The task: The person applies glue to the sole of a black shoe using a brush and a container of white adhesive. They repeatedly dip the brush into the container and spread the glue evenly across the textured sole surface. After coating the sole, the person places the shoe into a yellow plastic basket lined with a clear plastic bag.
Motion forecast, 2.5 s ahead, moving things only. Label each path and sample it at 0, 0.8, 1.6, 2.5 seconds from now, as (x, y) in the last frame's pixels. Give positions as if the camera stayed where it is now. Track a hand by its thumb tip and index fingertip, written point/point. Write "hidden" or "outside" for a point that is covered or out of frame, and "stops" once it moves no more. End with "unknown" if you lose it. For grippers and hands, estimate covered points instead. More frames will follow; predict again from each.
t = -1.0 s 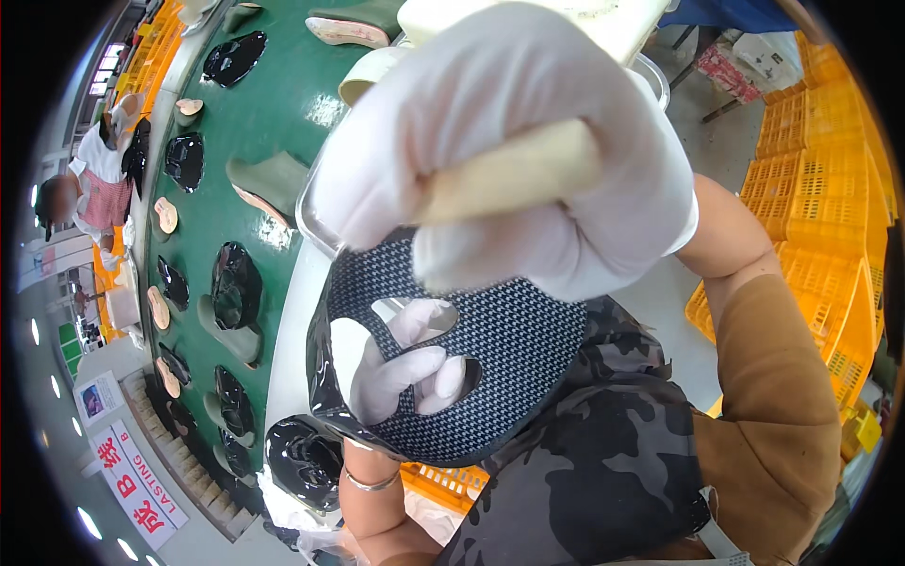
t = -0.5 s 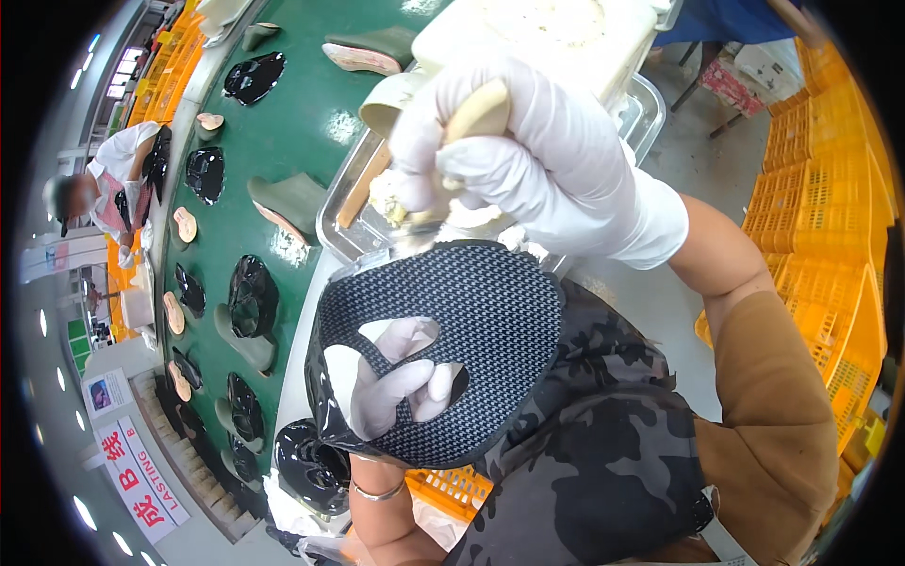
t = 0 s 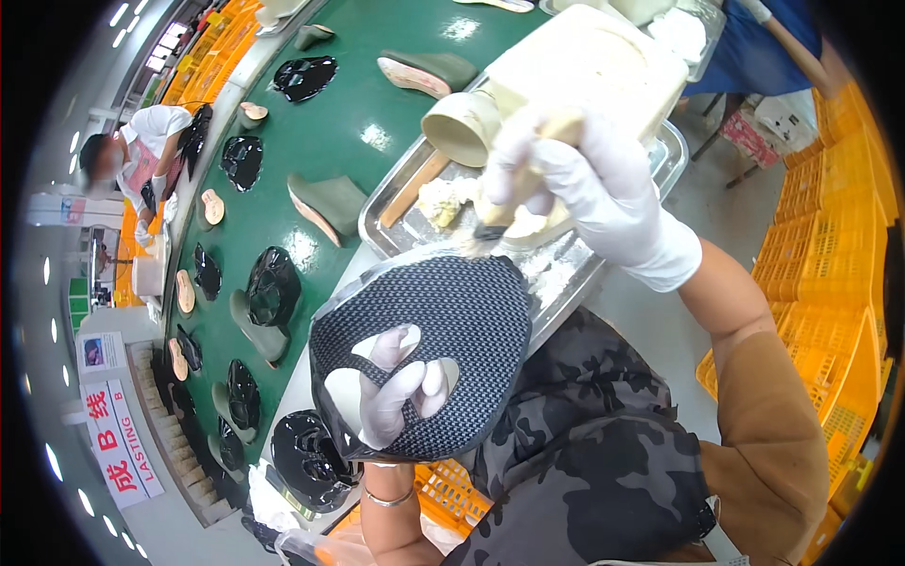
black shoe upper with mesh lining: (421, 354) (390, 346) (389, 340) (377, 366)
wooden-handled glue brush: (518, 187) (548, 210) (518, 204) (500, 275)
left hand: (416, 373)/(415, 324) (389, 386)/(359, 334) (407, 362)/(365, 331) (394, 355)/(362, 318)
right hand: (542, 149)/(508, 155) (597, 155)/(561, 151) (538, 149)/(526, 139) (493, 257)/(479, 234)

